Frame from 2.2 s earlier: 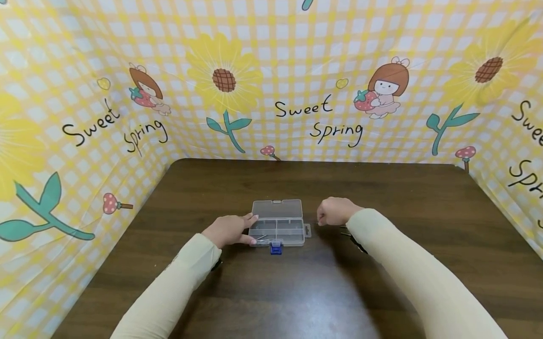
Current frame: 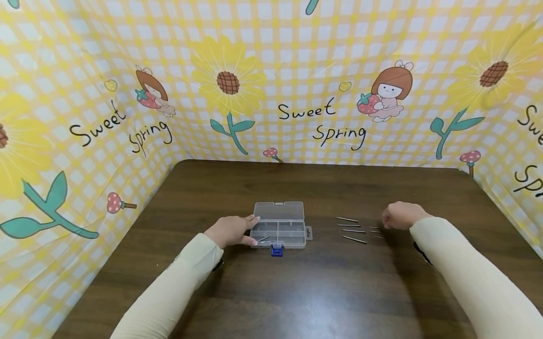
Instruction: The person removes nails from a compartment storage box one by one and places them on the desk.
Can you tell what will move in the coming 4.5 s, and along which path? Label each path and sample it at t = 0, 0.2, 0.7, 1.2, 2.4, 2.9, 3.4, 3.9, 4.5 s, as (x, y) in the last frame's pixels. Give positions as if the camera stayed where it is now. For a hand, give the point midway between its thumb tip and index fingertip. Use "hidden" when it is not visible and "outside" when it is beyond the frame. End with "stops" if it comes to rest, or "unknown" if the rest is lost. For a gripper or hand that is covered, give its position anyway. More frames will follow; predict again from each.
right hand: (375, 228) (378, 227) (379, 229) (378, 229) (340, 221) (303, 219) (262, 223) (248, 234) (253, 242)

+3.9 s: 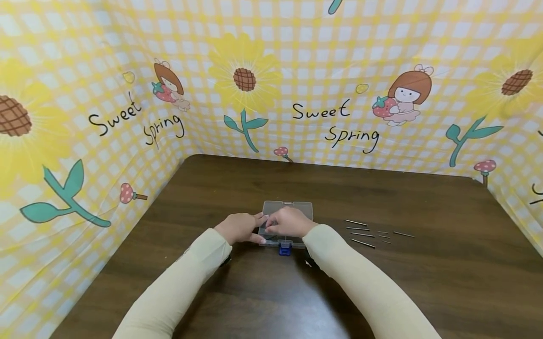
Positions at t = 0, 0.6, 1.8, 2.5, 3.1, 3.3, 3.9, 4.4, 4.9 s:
long silver nail: hidden hidden hidden (295, 225) (325, 225) (333, 224) (360, 228) (390, 236) (409, 237)
right hand: (257, 231) (262, 240) (267, 232) (288, 224) (317, 224) (327, 225) (352, 228) (381, 237) (398, 238)

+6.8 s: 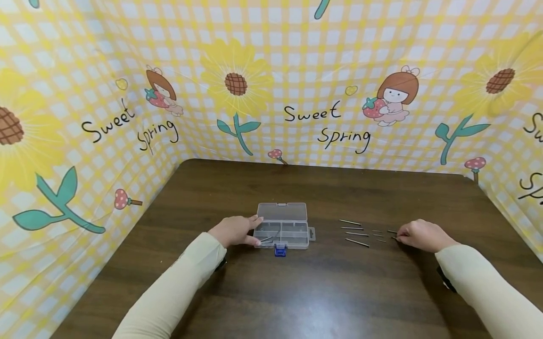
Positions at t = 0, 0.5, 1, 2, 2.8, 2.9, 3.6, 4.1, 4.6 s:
right hand: (386, 239) (387, 230) (365, 222) (287, 221) (269, 231) (269, 231) (275, 231) stops

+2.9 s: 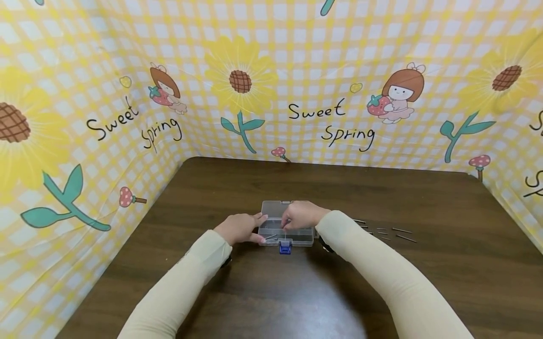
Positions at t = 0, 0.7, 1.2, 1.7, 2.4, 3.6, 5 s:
long silver nail: hidden (282, 232) (282, 233) (286, 231) (296, 230) (332, 228) (392, 235)
right hand: (274, 229) (279, 229) (280, 230) (283, 228) (296, 229) (332, 228) (390, 237)

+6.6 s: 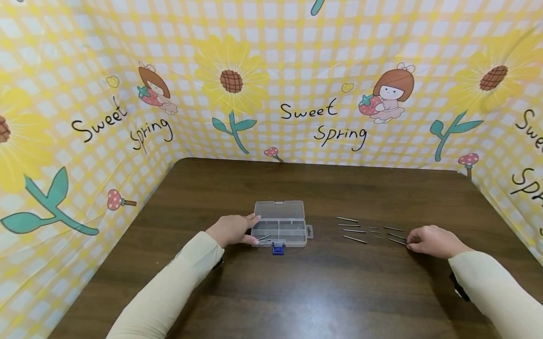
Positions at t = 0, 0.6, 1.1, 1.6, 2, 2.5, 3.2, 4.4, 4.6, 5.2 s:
right hand: (397, 246) (380, 236) (344, 227) (291, 229) (262, 230) (255, 238) (257, 239) (265, 230) (276, 228) (325, 231)

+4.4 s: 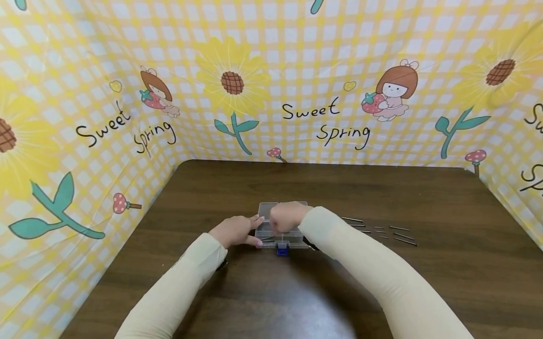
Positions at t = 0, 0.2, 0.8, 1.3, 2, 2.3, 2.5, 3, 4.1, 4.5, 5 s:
long silver nail: hidden hidden (335, 231) (385, 232) (406, 244) (403, 245) (402, 244) (399, 244) (406, 247) hidden hidden
right hand: (269, 232) (280, 229) (329, 231) (378, 235) (397, 245) (396, 246) (396, 246) (392, 245) (360, 229) (339, 225) (300, 221)

